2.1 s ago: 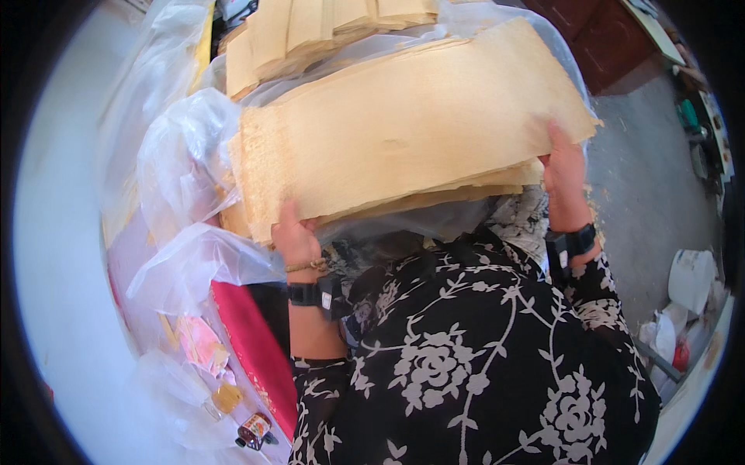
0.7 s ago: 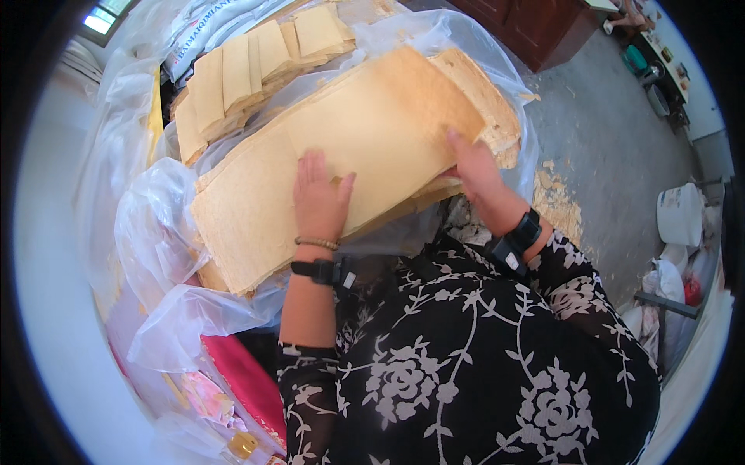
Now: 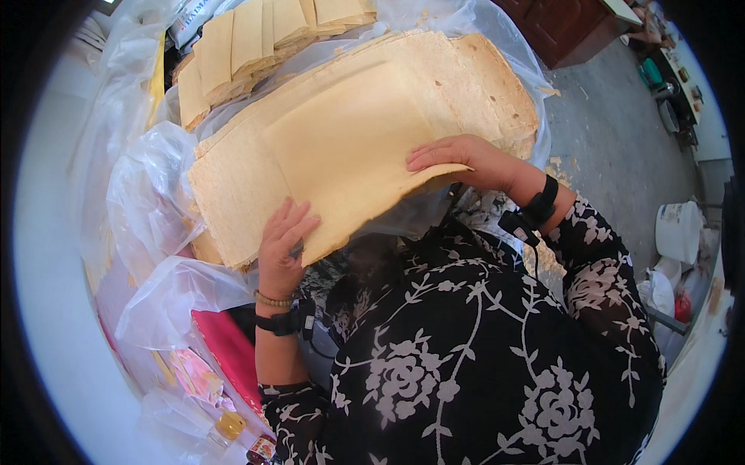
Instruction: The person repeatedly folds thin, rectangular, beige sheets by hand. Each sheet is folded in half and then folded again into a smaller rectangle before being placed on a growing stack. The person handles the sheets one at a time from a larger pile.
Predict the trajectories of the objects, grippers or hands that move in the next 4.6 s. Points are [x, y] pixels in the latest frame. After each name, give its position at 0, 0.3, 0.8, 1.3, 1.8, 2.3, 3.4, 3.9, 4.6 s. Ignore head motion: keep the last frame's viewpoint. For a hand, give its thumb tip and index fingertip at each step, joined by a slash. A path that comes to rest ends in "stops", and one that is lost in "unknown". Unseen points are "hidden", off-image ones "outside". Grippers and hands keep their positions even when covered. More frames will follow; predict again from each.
thin beige sheet: [349, 157] [346, 147] [349, 147] [346, 135] [348, 148] [358, 142] [349, 157] [349, 162] [335, 177]
left hand: [309, 237]/[308, 212] [302, 191]/[293, 214] [339, 184]/[322, 155] [293, 178]/[296, 187] [304, 194]/[281, 181] [380, 169]/[358, 133] [356, 185]/[328, 148] [338, 180]/[325, 151] [315, 185]/[308, 173]
right hand: [436, 173]/[416, 166] [413, 140]/[417, 131] [408, 163]/[390, 143] [396, 100]/[395, 99] [388, 108]/[398, 98] [382, 105]/[387, 87] [358, 150]/[349, 120] [361, 154]/[352, 123] [363, 155]/[355, 112]

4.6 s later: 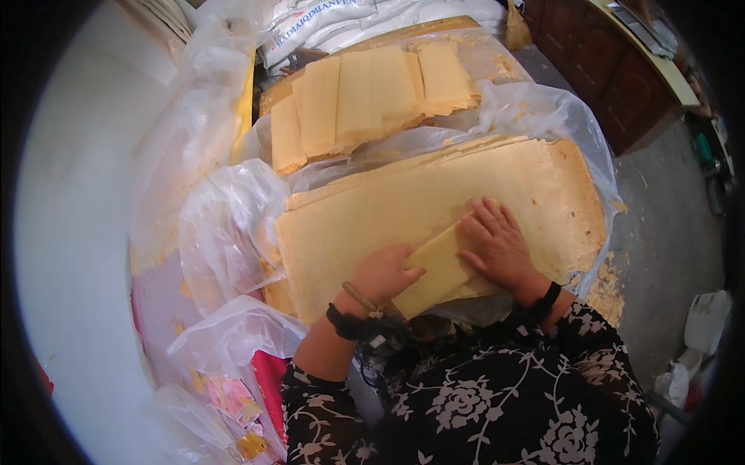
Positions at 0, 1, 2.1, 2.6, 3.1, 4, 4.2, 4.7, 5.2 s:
thin beige sheet: [440, 267] [291, 131] [294, 141] stops
thin beige sheet: [413, 209] [413, 209] [500, 217] [501, 202] [509, 205] [494, 213] [476, 218] [433, 231] [420, 236]
left hand: [422, 271]/[414, 256] [322, 173]/[308, 158] [524, 261]/[524, 235] [496, 224]/[493, 212] [517, 270]/[517, 256] [485, 248]/[470, 227] [459, 230]/[455, 220] [473, 268]/[464, 253] [455, 283]/[435, 257]
right hand: [466, 253]/[468, 216] [480, 244]/[482, 214] [567, 242]/[553, 243] [547, 234]/[540, 240] [532, 255]/[522, 240] [527, 204]/[505, 213] [507, 206]/[490, 213] [494, 240]/[480, 239] [465, 208]/[456, 211]

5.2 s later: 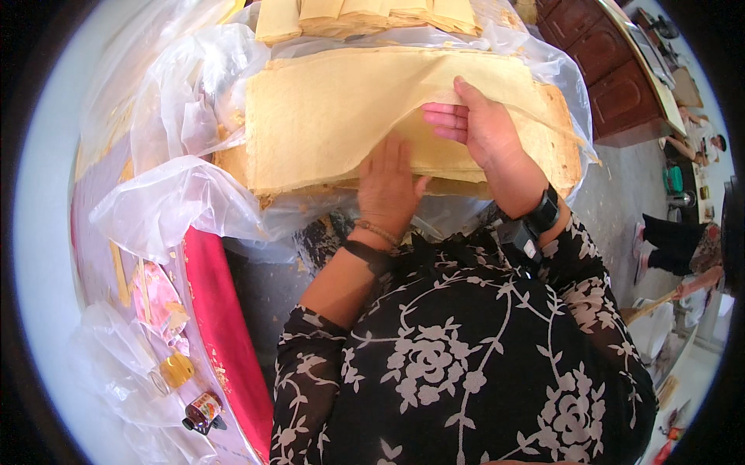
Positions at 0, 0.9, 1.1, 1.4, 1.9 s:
thin beige sheet: [396, 105] [402, 106] [415, 104] [429, 95] [472, 120]
left hand: [423, 179]/[405, 141] [342, 148]/[330, 137] [345, 154]/[335, 144] [344, 138]/[334, 128] [376, 108]/[378, 89]
right hand: [456, 77]/[441, 91] [358, 183]/[373, 126] [326, 148]/[336, 113] [371, 138]/[366, 113] [369, 157]/[374, 160]

